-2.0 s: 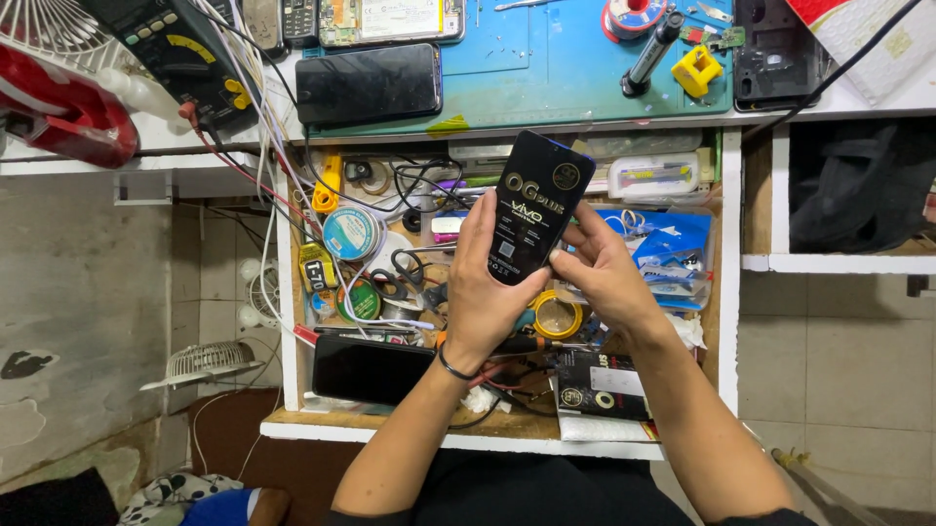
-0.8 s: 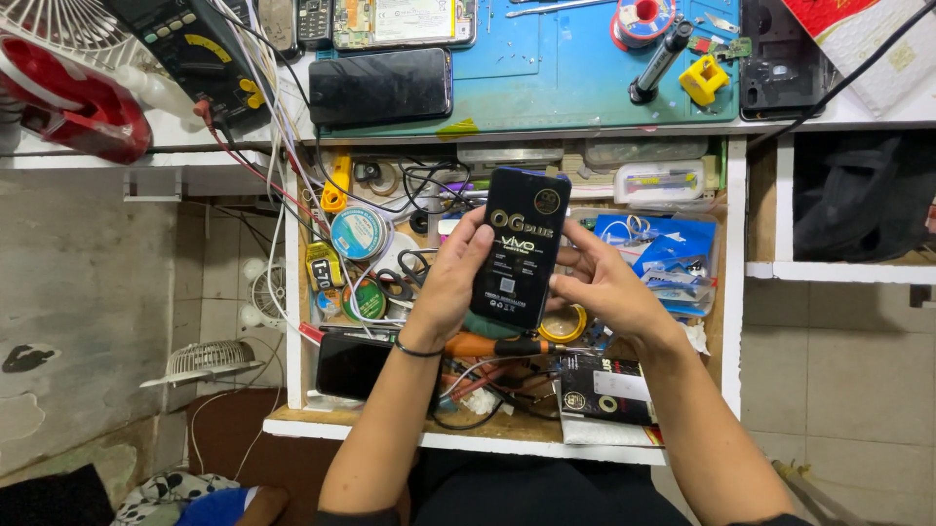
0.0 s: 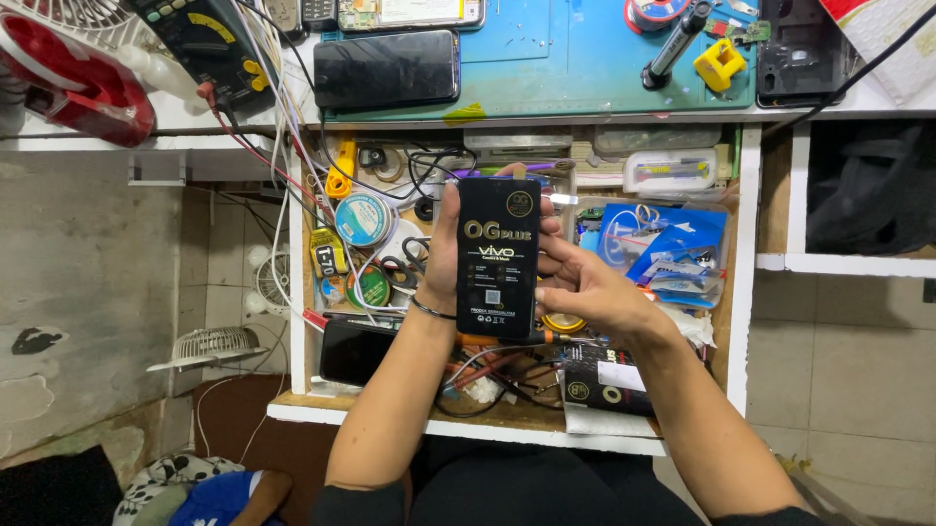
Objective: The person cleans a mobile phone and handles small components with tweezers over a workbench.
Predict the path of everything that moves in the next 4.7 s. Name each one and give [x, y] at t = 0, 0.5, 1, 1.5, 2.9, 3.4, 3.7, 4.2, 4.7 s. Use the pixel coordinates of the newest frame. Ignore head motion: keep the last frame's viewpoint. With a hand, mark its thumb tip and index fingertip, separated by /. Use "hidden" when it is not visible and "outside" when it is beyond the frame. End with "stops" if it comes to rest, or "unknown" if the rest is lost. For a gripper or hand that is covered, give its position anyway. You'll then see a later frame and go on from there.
blue smartphone with OG Plus screen: [499, 257] [496, 241] [494, 239] [461, 209] [535, 215] [548, 207] [591, 193] [585, 228] [604, 198]
left hand: [447, 187]/[520, 165] [443, 170]/[517, 145] [441, 166]/[514, 140] [397, 142]/[463, 109] [518, 194]/[509, 130] [551, 226]/[531, 142] [579, 206]/[588, 156] [526, 251]/[531, 201] [429, 245]/[452, 220]
right hand: [536, 297]/[513, 230] [539, 292]/[518, 214] [530, 297]/[512, 215] [519, 269]/[504, 233] [527, 272]/[566, 166] [541, 259]/[571, 168] [591, 235]/[632, 158] [604, 214]/[584, 194] [617, 186]/[583, 178]

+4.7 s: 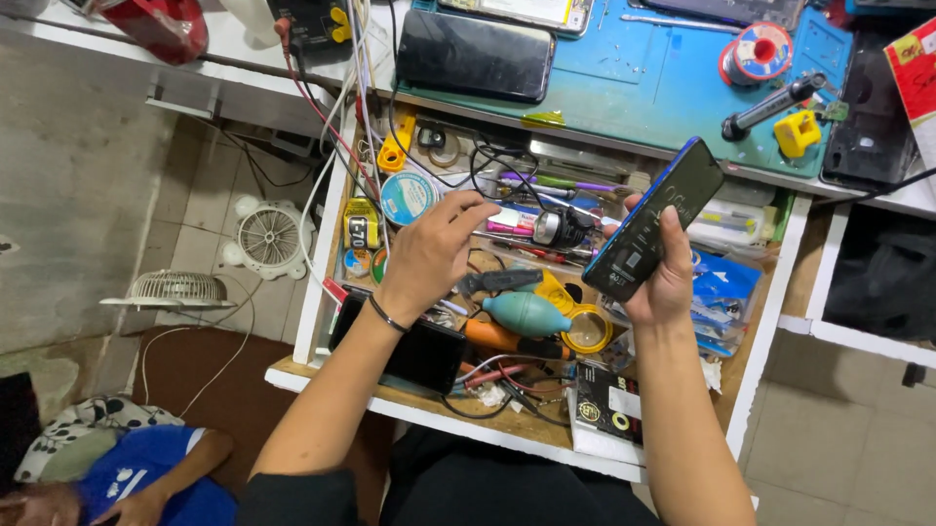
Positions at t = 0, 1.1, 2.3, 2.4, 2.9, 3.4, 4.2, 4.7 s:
blue smartphone with OG Plus screen: [654, 219] [650, 232] [653, 230] [653, 232] [645, 239] [641, 237] [620, 251] [619, 253]
black-handled blade tool: [500, 279] [480, 207] [634, 240] [634, 248] [628, 268] [591, 242] [611, 213] [620, 252]
left hand: [467, 229]/[498, 209] [481, 223]/[483, 210] [645, 225]/[659, 196] [646, 230]/[659, 205] [635, 231]/[647, 217] [610, 217]/[612, 208] [624, 191]/[626, 158] [634, 214]/[651, 188]
right hand: [669, 211]/[636, 196] [677, 211]/[659, 193] [646, 215]/[641, 207] [645, 218]/[640, 209] [654, 224]/[641, 208] [656, 209]/[635, 200] [639, 201]/[617, 209] [632, 221]/[620, 211]

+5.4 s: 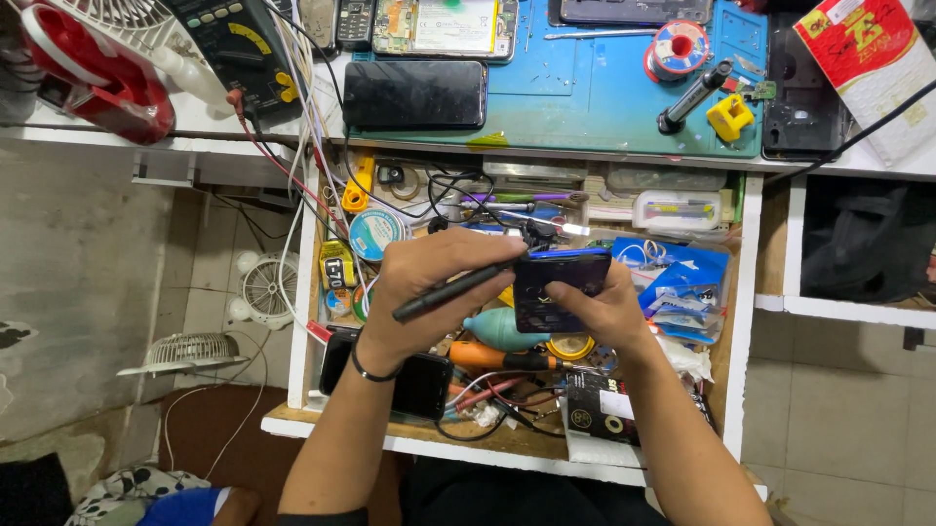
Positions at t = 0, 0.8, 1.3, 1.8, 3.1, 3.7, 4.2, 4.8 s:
blue smartphone with OG Plus screen: [560, 289] [555, 301] [548, 303] [545, 302] [535, 316] [557, 299] [600, 272] [584, 258]
black-handled blade tool: [455, 289] [461, 352] [453, 342] [410, 305] [436, 358] [366, 296] [485, 309] hidden
left hand: [512, 272]/[519, 248] [499, 327]/[528, 313] [474, 342]/[510, 297] [468, 291]/[476, 275] [477, 333]/[495, 309] [423, 274]/[424, 256] [478, 336]/[462, 297] [533, 266]/[581, 278]
right hand: [546, 288]/[548, 273] [529, 306]/[525, 290] [521, 302]/[521, 298] [529, 295]/[530, 289] [504, 314]/[516, 322] [549, 272]/[544, 263] [632, 227]/[588, 235] [645, 222]/[593, 203]

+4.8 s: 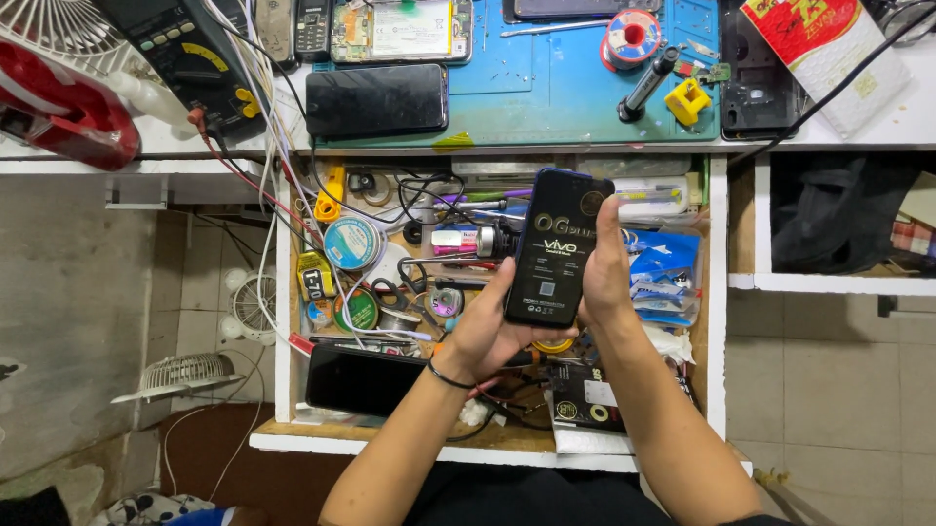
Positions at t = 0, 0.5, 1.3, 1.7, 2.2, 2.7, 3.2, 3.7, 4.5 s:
blue smartphone with OG Plus screen: [557, 247] [550, 229] [519, 232] [522, 227] [548, 232] stops
left hand: [508, 258]/[556, 267] [525, 253]/[543, 208] [466, 244]/[531, 232] [482, 253]/[531, 226] [535, 267]/[540, 218] [530, 265]/[536, 219] [528, 269]/[534, 224] [541, 286]/[541, 223] [539, 287]/[539, 223]
right hand: [614, 206]/[563, 192] [541, 230]/[570, 168] [543, 282]/[575, 174] [535, 259]/[571, 164] [531, 241]/[559, 175] [534, 241]/[561, 177] [534, 245]/[560, 177] [540, 239]/[559, 176] [542, 249]/[555, 171]

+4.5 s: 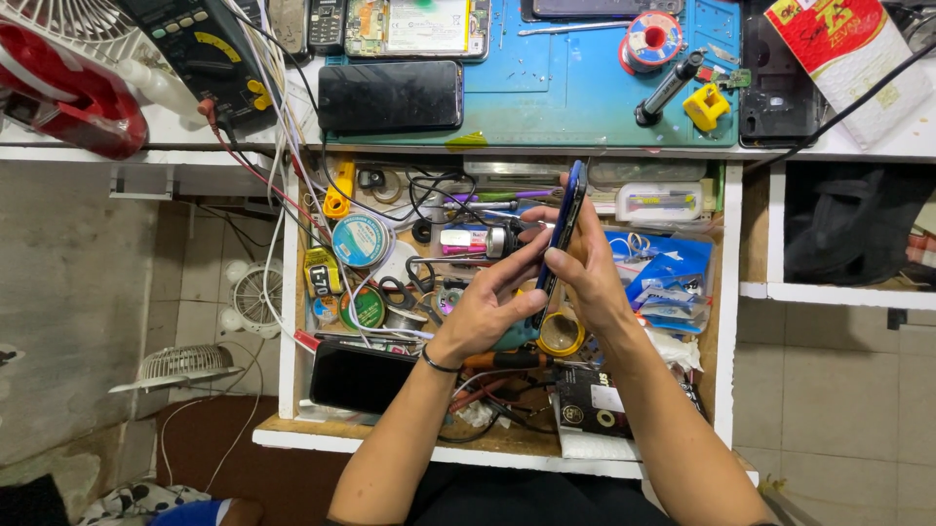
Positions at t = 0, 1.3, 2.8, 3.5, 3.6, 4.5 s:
blue smartphone with OG Plus screen: [560, 237] [555, 243] [541, 213] [527, 206] [527, 205] [527, 198]
left hand: [544, 294]/[545, 229] [546, 311]/[529, 220] [526, 240]/[526, 242] [519, 222]/[516, 227] [516, 221]/[514, 226] [511, 219]/[515, 214]
right hand: [549, 256]/[564, 177] [556, 245]/[544, 187] [588, 220]/[568, 184] [560, 226]/[553, 187] [554, 228]/[554, 187] [547, 231]/[561, 209]

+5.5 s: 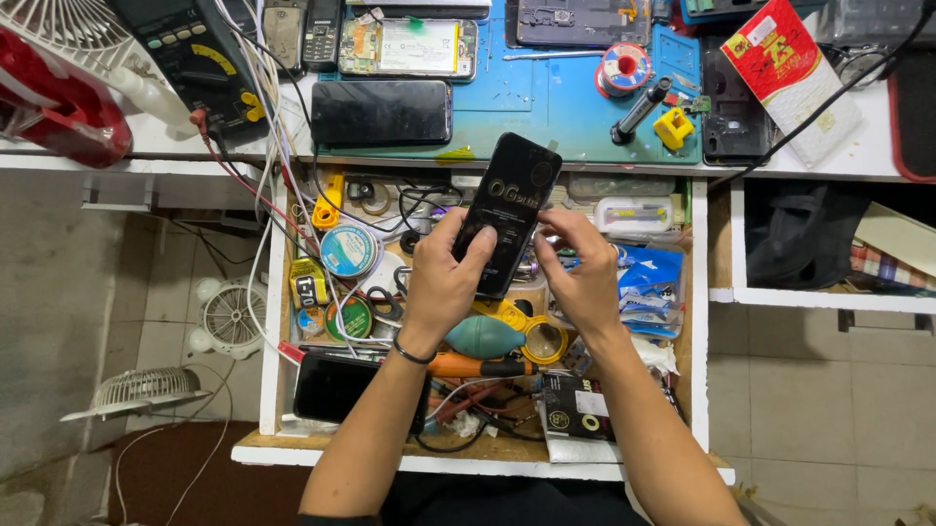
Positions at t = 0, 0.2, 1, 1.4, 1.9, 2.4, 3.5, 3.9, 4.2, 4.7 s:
blue smartphone with OG Plus screen: [506, 215] [509, 218] [505, 228] stops
left hand: [494, 230]/[493, 231] [496, 233]/[495, 233] [491, 245]/[493, 245] [484, 253]/[487, 251] [488, 248]/[490, 247] [489, 249]/[491, 249] [490, 248]/[493, 244] [487, 248]/[490, 242] [487, 246]/[488, 244] [490, 241]/[489, 222]
right hand: [537, 235]/[536, 213] [533, 235]/[531, 216] [522, 242]/[523, 230] [521, 245]/[522, 236] [521, 245]/[520, 231] [523, 245]/[520, 232] [530, 243]/[523, 235] [526, 237]/[524, 231] [550, 224]/[549, 223] [542, 236]/[536, 231]

